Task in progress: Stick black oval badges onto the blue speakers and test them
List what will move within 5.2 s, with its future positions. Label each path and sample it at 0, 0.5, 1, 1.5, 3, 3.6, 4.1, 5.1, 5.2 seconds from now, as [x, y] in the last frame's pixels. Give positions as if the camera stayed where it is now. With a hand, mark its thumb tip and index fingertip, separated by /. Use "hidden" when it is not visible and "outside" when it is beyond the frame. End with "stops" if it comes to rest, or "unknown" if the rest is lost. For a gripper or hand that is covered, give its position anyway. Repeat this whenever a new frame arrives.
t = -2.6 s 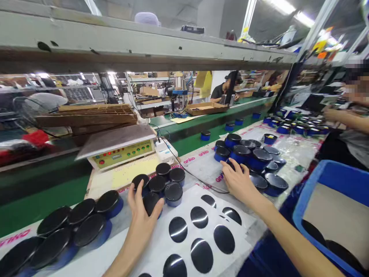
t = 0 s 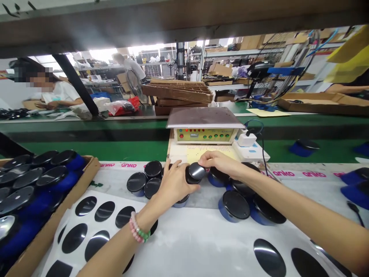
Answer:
blue speaker with black top: [192, 175] [192, 233] [189, 237] [190, 237] [190, 240] [216, 256] [220, 260] stops
black oval badge: [197, 171] [197, 232] [189, 236] [190, 235] [193, 235] [216, 253] [220, 259] stops
black oval badge: outside outside outside outside outside outside [241, 250] [215, 172] [216, 172]
left hand: [199, 186]/[192, 167] [198, 253]/[195, 211] [200, 258]/[191, 215] [200, 256]/[191, 214] [199, 253]/[192, 214] outside/[225, 242] [225, 186]/[225, 164] [210, 188]/[211, 171] [210, 188]/[211, 170]
right hand: [197, 163]/[202, 165] [199, 209]/[207, 219] [193, 215]/[202, 227] [196, 214]/[203, 226] [197, 217]/[203, 210] outside unknown

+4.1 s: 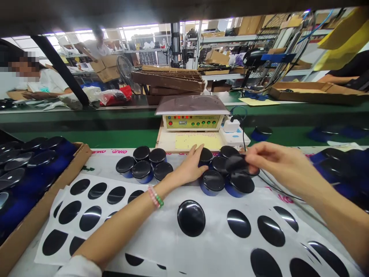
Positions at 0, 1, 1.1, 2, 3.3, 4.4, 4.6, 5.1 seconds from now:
blue speaker with black top: [191, 218] [191, 218] [191, 218] [191, 218] [191, 218] [191, 177] [188, 178] [188, 178]
blue speaker with black top: [205, 157] [197, 158] [197, 158] [195, 162] [195, 163] [187, 159] stops
blue speaker with black top: [212, 182] [212, 182] [212, 182] [212, 182] [212, 182] [217, 217] [213, 223] [201, 226]
black oval badge: [191, 217] [191, 217] [191, 217] [191, 217] [191, 217] [192, 175] [188, 175] [188, 175]
black oval badge: [212, 213] [197, 153] [197, 153] [195, 158] [195, 160] [187, 156] stops
left hand: [205, 165]/[206, 146] [192, 167]/[195, 153] [192, 167]/[194, 153] [201, 169]/[193, 151] [200, 170]/[193, 152] [191, 186]/[198, 171] [198, 220]/[206, 187] [203, 235]/[198, 203]

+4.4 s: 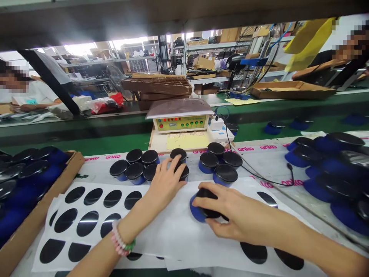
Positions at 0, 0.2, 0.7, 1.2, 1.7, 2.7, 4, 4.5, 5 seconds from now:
blue speaker with black top: [205, 205] [202, 211] [193, 217] [194, 216] [195, 216] [195, 216] [189, 208] [189, 193] [189, 193]
blue speaker with black top: [151, 173] [151, 173] [151, 173] [151, 173] [151, 173] [151, 173] [151, 173] [153, 173] [167, 231]
black oval badge: [225, 208] [225, 208] [225, 214] [210, 213] [194, 211] [195, 213] [189, 205] [189, 190] [189, 190]
black oval badge: [254, 251] [254, 251] [254, 251] [254, 251] [254, 251] [254, 251] hidden hidden [182, 243]
left hand: [182, 182]/[187, 167] [189, 211]/[194, 179] [195, 225]/[189, 195] [196, 228]/[189, 194] [199, 231]/[188, 195] [199, 226]/[188, 196] [188, 217]/[202, 201] [166, 186]/[162, 169] [168, 241]/[160, 205]
right hand: [212, 218]/[194, 209] [205, 226]/[190, 215] [240, 224]/[219, 219] unknown

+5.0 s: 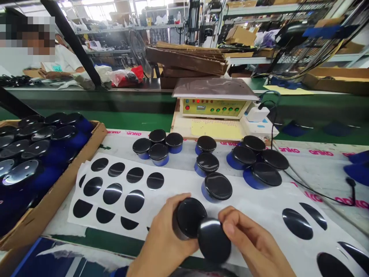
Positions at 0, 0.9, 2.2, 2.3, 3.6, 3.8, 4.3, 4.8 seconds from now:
blue speaker with black top: [189, 219] [193, 223] [190, 163] [186, 162] stops
blue speaker with black top: [174, 142] [174, 142] [174, 142] [176, 141] [214, 226] [213, 224] [215, 224] [218, 223]
black oval badge: [214, 240] [194, 220] [191, 160] [187, 160] stops
black oval badge: [297, 223] [297, 223] [300, 219] [303, 218] [252, 233] [241, 236] [233, 220] [222, 221]
left hand: [193, 230]/[185, 193] [199, 233]/[188, 197] [188, 152]/[194, 141] [180, 146]/[184, 132] [224, 254]/[206, 188] [227, 251]/[210, 190] [226, 249]/[214, 193] [228, 249]/[213, 193]
right hand: [219, 214]/[224, 236] [205, 210]/[212, 227] [302, 232]/[276, 216] [304, 232]/[281, 221] unknown

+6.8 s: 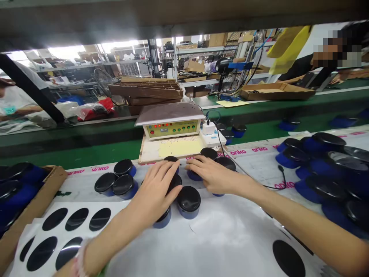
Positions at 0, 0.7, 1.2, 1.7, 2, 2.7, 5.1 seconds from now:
blue speaker with black top: [171, 161] [168, 165] [166, 169] [166, 165] [164, 168] stops
blue speaker with black top: [209, 154] [209, 160] [208, 161] [208, 159] [198, 148] [100, 208] hidden
blue speaker with black top: [195, 172] [195, 172] [195, 172] [195, 172] [195, 172] [192, 167] [263, 149]
black oval badge: [171, 160] [168, 164] [166, 167] stops
left hand: [178, 185]/[179, 163] [184, 169]/[180, 165] [171, 164]/[173, 162] [172, 169]/[173, 163] [166, 163]/[166, 148] [105, 209]/[100, 193] unknown
right hand: [200, 179]/[185, 170] [200, 157]/[200, 153] [197, 157]/[197, 152] [195, 152]/[197, 148] [191, 140]/[193, 138] [196, 172]/[183, 165] [261, 150]/[256, 141]

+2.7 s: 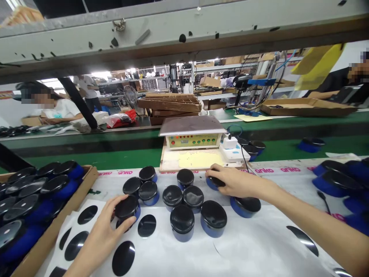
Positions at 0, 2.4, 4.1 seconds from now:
blue speaker with black top: [132, 188] hidden [124, 156]
blue speaker with black top: [215, 180] [296, 169] hidden
right hand: [220, 187]/[205, 177] [294, 170]/[286, 159] unknown

